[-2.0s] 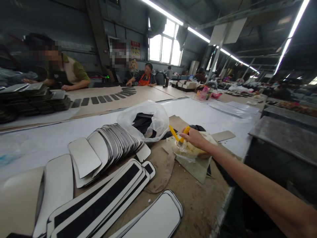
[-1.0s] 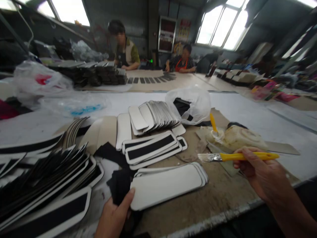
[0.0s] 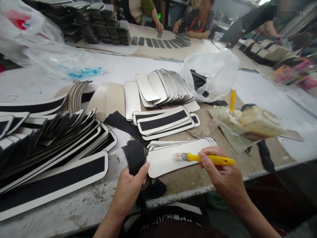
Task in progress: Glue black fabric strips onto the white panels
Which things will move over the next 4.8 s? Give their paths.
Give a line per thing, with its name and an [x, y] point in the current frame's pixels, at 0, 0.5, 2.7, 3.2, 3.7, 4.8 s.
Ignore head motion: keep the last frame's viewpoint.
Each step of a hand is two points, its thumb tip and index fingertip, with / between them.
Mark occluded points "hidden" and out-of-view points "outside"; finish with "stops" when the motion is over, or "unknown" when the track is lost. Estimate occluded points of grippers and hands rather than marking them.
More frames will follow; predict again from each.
yellow glue brush: [203, 159] [227, 153] [217, 175] [311, 188] [194, 162] [181, 156]
black fabric strip: hidden hidden [192, 175] [270, 201] [196, 171] [173, 168]
right hand: [201, 155]/[201, 159] [224, 151]/[223, 153] [201, 172]/[190, 172] [314, 165]/[281, 168] [182, 166]/[189, 171] [167, 163]/[172, 161]

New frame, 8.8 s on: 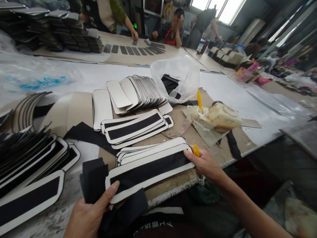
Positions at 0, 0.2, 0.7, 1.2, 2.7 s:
yellow glue brush: [197, 155] [197, 155] [196, 155] [199, 155] [192, 138]
bundle of black fabric strips: hidden [94, 181] [93, 184] [95, 182] [92, 162]
white panel: [151, 171] [150, 171] [150, 172] [152, 174] [154, 150]
black fabric strip: [151, 171] [150, 171] [150, 172] [152, 174] [155, 150]
right hand: [185, 151]/[187, 158] [185, 152]/[186, 157] [184, 153]/[184, 158] [186, 151]/[185, 156] [176, 131]/[179, 141]

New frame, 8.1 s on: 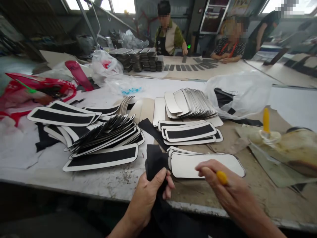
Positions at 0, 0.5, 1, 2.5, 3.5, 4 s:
yellow glue brush: [220, 177] [214, 180] [305, 183] [190, 158] [234, 166] [252, 169]
bundle of black fabric strips: [157, 164] [181, 184] [150, 167] [158, 155] hidden hidden
black fabric strip: hidden [198, 177] [268, 182] [193, 170] [191, 166] [197, 166]
left hand: [167, 169]/[171, 177] [195, 197]/[198, 207] [164, 173]/[162, 182] [174, 161]/[170, 165] unknown
right hand: [205, 173]/[200, 176] [204, 162]/[203, 168] [245, 175]/[245, 179] [176, 160]/[178, 159] [216, 166]/[214, 166] [239, 163]/[233, 163]

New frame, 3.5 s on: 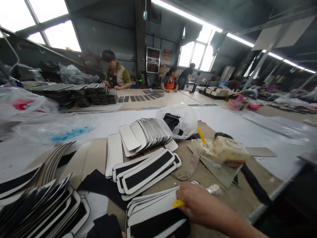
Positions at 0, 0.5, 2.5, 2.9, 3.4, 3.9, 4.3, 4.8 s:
yellow glue brush: [194, 197] [207, 190] [233, 225] [235, 235] [233, 233] [227, 224] [226, 225] [226, 229]
white panel: [159, 217] [159, 217] outside outside outside [176, 237] outside outside
black fabric strip: [158, 223] [166, 215] [176, 237] outside [183, 237] [177, 230] [175, 233] outside
right hand: [182, 207]/[180, 206] [197, 189]/[194, 190] [212, 212]/[213, 217] [211, 214]/[213, 219] [209, 213]/[212, 217] [205, 208]/[210, 214] [204, 207]/[205, 211] [208, 202]/[209, 209]

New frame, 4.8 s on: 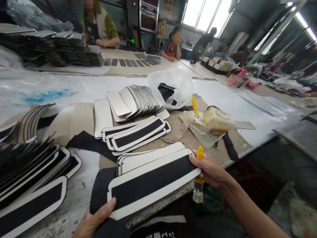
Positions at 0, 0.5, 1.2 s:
yellow glue brush: [199, 173] [197, 157] [187, 138]
bundle of black fabric strips: [103, 190] [101, 183] [92, 158]
white panel: [155, 183] [154, 168] [145, 149]
black fabric strip: [155, 183] [154, 168] [145, 149]
left hand: [119, 195]/[113, 183] [122, 183]/[121, 181] [112, 162]/[109, 160]
right hand: [189, 156]/[189, 162] [183, 148]/[189, 155] [174, 126]/[179, 134]

